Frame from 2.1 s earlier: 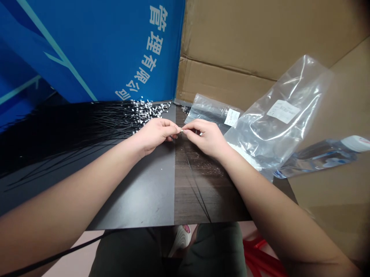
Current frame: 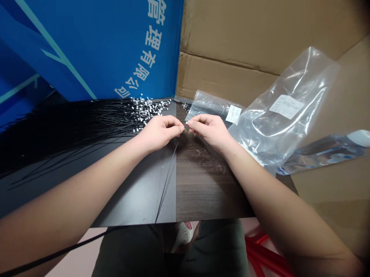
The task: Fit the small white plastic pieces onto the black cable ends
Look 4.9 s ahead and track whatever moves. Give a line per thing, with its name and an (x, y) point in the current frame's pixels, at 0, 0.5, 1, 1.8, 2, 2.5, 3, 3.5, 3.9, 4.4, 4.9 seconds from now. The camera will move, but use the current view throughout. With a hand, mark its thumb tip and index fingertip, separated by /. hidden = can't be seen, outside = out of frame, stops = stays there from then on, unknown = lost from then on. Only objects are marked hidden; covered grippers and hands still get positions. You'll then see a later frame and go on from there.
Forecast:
thin black cable: (168, 171) (169, 171) (169, 171) (169, 171) (168, 171) (166, 172) (166, 171) (164, 171) (162, 171) stops

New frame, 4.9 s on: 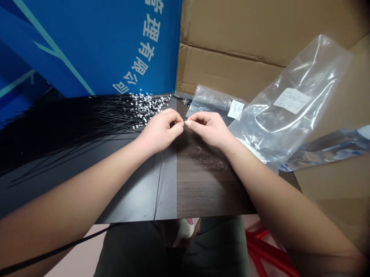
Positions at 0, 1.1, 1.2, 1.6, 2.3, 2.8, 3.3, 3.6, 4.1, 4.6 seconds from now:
thin black cable: (160, 168) (153, 167) (153, 167) (153, 167) (154, 167) stops

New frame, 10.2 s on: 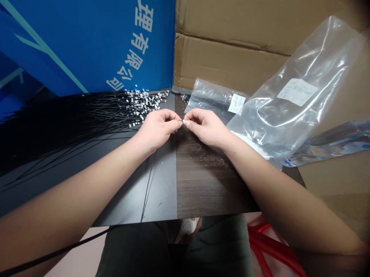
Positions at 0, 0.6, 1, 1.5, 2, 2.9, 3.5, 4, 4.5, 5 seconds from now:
thin black cable: (151, 167) (151, 167) (153, 167) (119, 129) hidden hidden hidden hidden hidden hidden
left hand: (183, 126)/(180, 125) (182, 124)/(180, 125) (186, 126)/(182, 129) (168, 119)/(162, 121) (125, 98)/(121, 97) (222, 160)/(202, 166) (223, 161)/(205, 166) stops
right hand: (185, 123)/(187, 126) (185, 123)/(187, 126) (184, 123)/(186, 126) (200, 104)/(201, 108) (211, 103)/(209, 106) (189, 99)/(190, 99) (189, 97)/(190, 97) (191, 97)/(190, 98) (188, 98)/(188, 100) (188, 94)/(188, 97)

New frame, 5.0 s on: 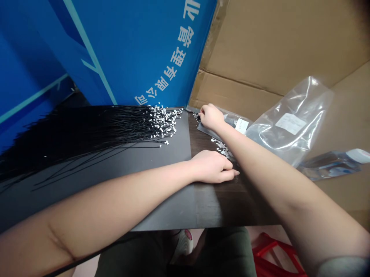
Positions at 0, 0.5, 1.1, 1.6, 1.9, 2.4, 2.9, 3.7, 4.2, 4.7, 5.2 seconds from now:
thin black cable: hidden hidden hidden hidden hidden (210, 105) (203, 130) (184, 193) (179, 186) (178, 180) (180, 179)
thin black cable: hidden hidden hidden hidden hidden (211, 107) (204, 138) (192, 197) (187, 191) (201, 187) (209, 198)
left hand: (238, 174)/(220, 179) (239, 175)/(221, 179) (239, 174)/(222, 179) (239, 174)/(222, 179) (239, 174)/(222, 179) (239, 173)/(221, 178) (239, 177)/(221, 178) (214, 138)/(207, 142) (205, 136)/(202, 141) (199, 129)/(196, 133) (207, 134)/(201, 138)
right hand: (201, 113)/(201, 115) (202, 113)/(199, 114) (202, 114)/(199, 115) (200, 112)/(197, 113) (202, 111)/(200, 113) (224, 75)/(223, 80) unknown

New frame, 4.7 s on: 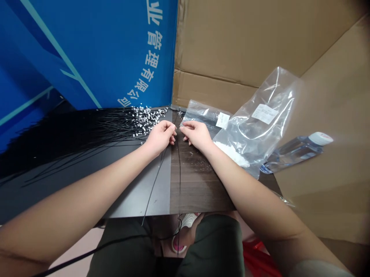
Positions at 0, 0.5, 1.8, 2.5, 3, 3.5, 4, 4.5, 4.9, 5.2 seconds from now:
thin black cable: (157, 174) (158, 173) (181, 160) (201, 169) (197, 168) (196, 170) (195, 169) (194, 172) (188, 187) (185, 186)
thin black cable: (180, 180) (181, 188) (181, 188) (196, 166) (199, 166) stops
small white plastic piece: hidden hidden hidden hidden hidden hidden hidden (189, 125) (180, 124) (180, 126)
left hand: (177, 126)/(174, 129) (183, 130)/(178, 134) (181, 140)/(180, 140) (192, 135)/(195, 134) (194, 135)/(194, 137) (194, 136)/(194, 137) (195, 137)/(194, 138) (190, 128)/(189, 130) (178, 122)/(177, 124) (178, 124)/(178, 128)
right hand: (178, 129)/(181, 127) (181, 117)/(183, 120) (211, 101)/(208, 106) (215, 105)/(213, 111) (211, 105)/(208, 111) (208, 110)/(206, 113) (207, 109)/(205, 113) (201, 113)/(202, 117) (185, 125)/(187, 128) (183, 127)/(186, 130)

